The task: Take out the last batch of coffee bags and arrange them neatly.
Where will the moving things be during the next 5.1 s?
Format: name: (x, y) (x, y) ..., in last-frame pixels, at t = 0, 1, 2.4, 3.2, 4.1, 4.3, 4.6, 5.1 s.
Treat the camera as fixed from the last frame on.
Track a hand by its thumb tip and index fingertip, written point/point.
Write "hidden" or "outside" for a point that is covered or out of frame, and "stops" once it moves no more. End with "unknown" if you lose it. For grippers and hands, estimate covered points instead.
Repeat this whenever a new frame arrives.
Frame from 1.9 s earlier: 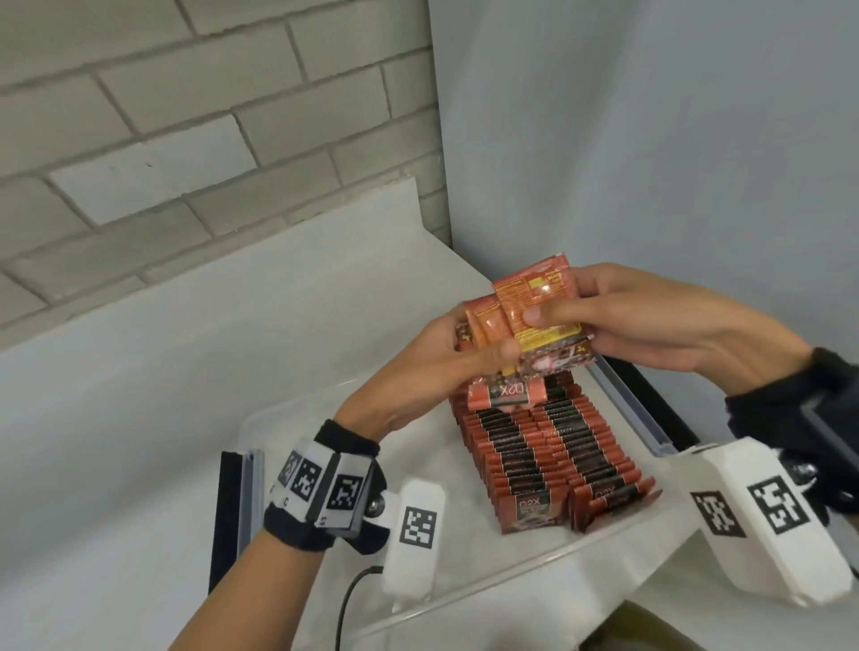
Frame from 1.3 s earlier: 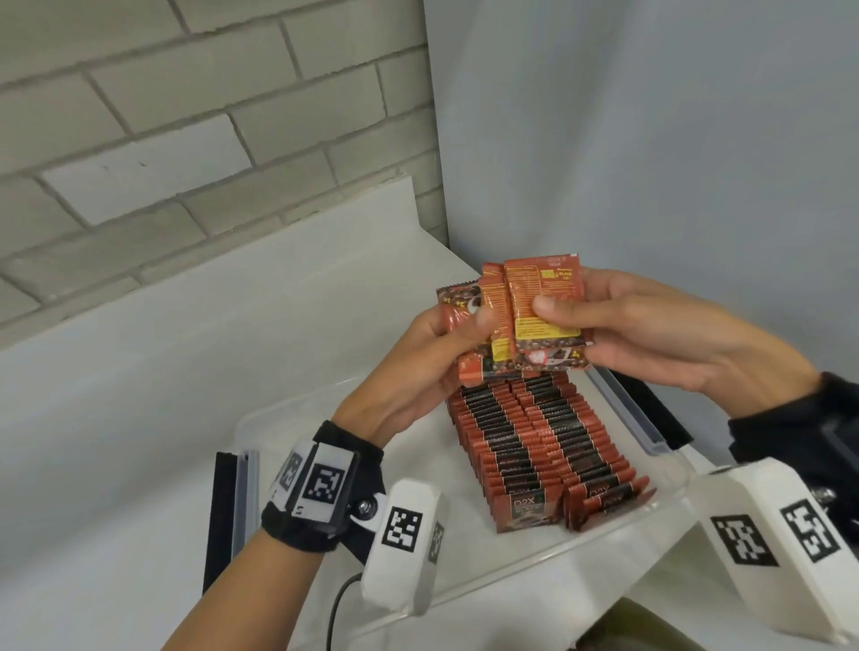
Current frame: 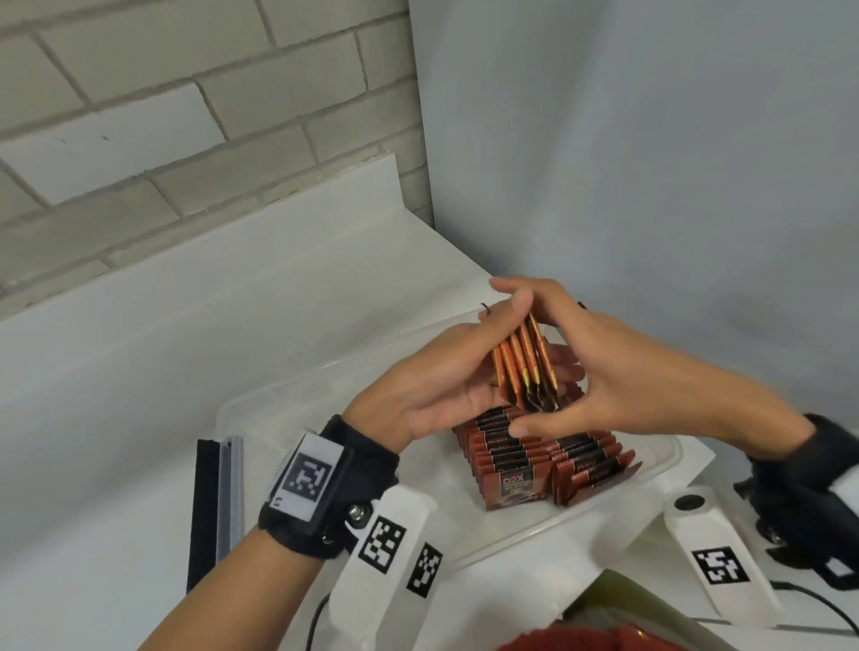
stack of red coffee sachets: (525, 362) (514, 328) (451, 291) (456, 295) (478, 316) (485, 331) (468, 319) (466, 314)
red coffee sachet: hidden (547, 319) (540, 292) (519, 491) (520, 492) (520, 492) (520, 492) hidden
red coffee sachet: hidden hidden (460, 288) (463, 293) (495, 316) (514, 333) (522, 345) (518, 472)
left hand: (545, 291)/(568, 325) (527, 315)/(556, 295) (478, 274)/(475, 239) (465, 281)/(473, 243) (505, 314)/(506, 262) (518, 334)/(523, 280) (509, 308)/(519, 278) (482, 283)/(500, 266)
right hand: (507, 433)/(481, 290) (567, 327)/(547, 295) (563, 325)/(563, 324) (514, 478)/(533, 472) (559, 307)/(556, 298) (557, 290)/(548, 276) (562, 302)/(549, 293) (532, 427)/(520, 431)

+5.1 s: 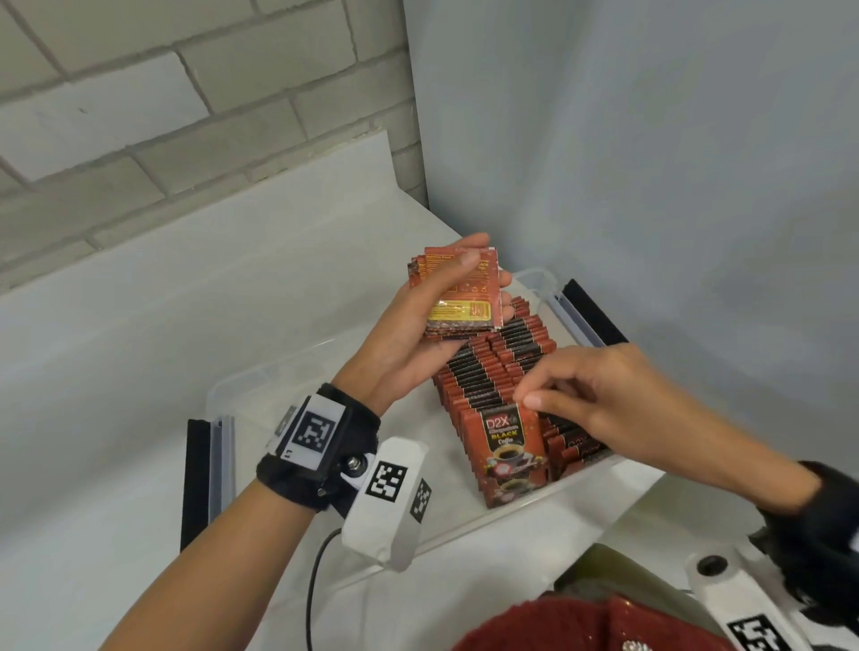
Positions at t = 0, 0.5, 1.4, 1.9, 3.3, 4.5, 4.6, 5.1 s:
stack of red coffee sachets: (458, 291) (459, 292) (475, 297) (474, 317) (444, 279) (450, 284) (451, 286) (474, 299)
red coffee sachet: (509, 447) (516, 477) (517, 482) (517, 482) (517, 482) hidden hidden hidden
red coffee sachet: (463, 289) (463, 289) (488, 296) (516, 313) (501, 423) (515, 480) stops
red coffee sachet: hidden hidden hidden hidden (448, 279) (454, 284) (456, 286) (488, 299)
left hand: (473, 259)/(492, 242) (471, 258)/(491, 242) (500, 282)/(502, 241) (482, 256)/(522, 272) (447, 235)/(463, 224) (460, 258)/(473, 230) (464, 260)/(476, 229) (500, 279)/(498, 242)
right hand: (524, 403)/(511, 407) (525, 460)/(521, 463) (521, 344)/(526, 318) (549, 296)/(534, 279) (538, 408)/(533, 408) (521, 473)/(544, 451) (519, 473)/(543, 443) (513, 318)/(515, 293)

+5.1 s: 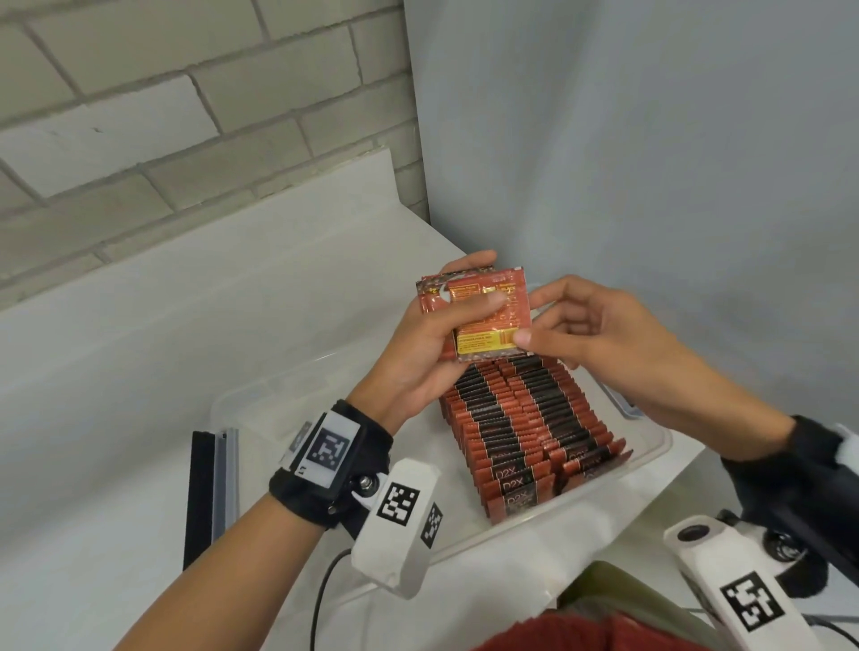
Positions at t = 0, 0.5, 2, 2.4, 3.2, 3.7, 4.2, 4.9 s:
stack of red coffee sachets: (476, 313) (476, 337) (449, 298) (452, 299) (460, 299) (458, 294) (465, 320) (459, 307)
red coffee sachet: (490, 313) (512, 314) (522, 487) (524, 494) (518, 503) hidden hidden hidden
red coffee sachet: hidden hidden (453, 300) (456, 300) (476, 305) (494, 306) (509, 308) (526, 484)
left hand: (501, 294)/(500, 257) (484, 272)/(518, 285) (461, 274)/(470, 241) (464, 277)/(472, 243) (483, 289)/(478, 242) (495, 296)/(487, 242) (523, 327)/(523, 290) (461, 258)/(487, 264)
right hand: (515, 332)/(516, 308) (542, 302)/(530, 286) (518, 467)/(502, 468) (516, 475)/(514, 477) (518, 493)/(520, 486) (512, 351)/(510, 338) (540, 276)/(531, 275) (539, 469)/(531, 461)

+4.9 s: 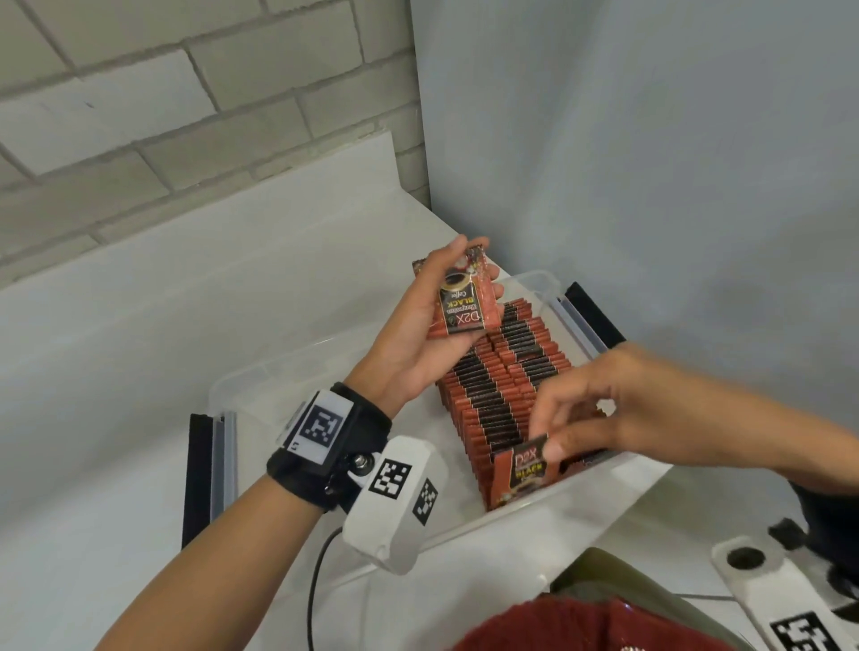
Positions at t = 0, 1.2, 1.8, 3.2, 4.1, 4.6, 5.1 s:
red coffee sachet: (460, 293) (508, 286) (521, 402) hidden hidden hidden hidden
left hand: (463, 243)/(489, 249) (494, 271)/(488, 268) (425, 254)/(439, 275) (477, 381)/(506, 454) (471, 375)/(496, 448) (464, 384)/(500, 453) (471, 384)/(518, 463)
right hand: (538, 455)/(531, 447) (515, 329)/(513, 312) (553, 388)/(548, 389) (591, 442)/(570, 441) (508, 446)/(516, 445) (509, 454)/(526, 455) (521, 463)/(524, 470)

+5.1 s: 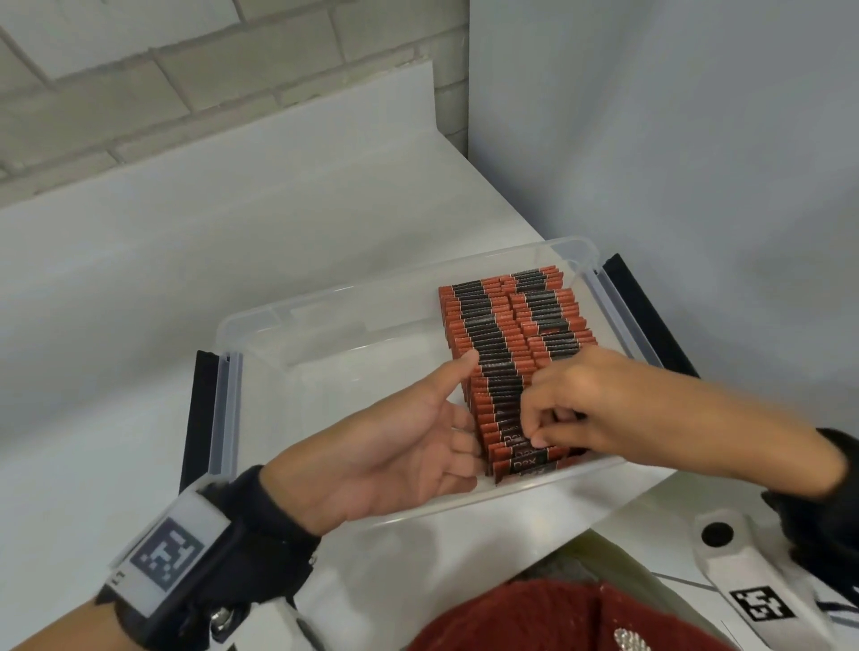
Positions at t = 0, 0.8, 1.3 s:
left hand: (486, 354)/(525, 442) (481, 360)/(534, 449) (462, 342)/(457, 406)
right hand: (528, 441)/(530, 449) (567, 481)/(518, 483) (614, 432)/(549, 433)

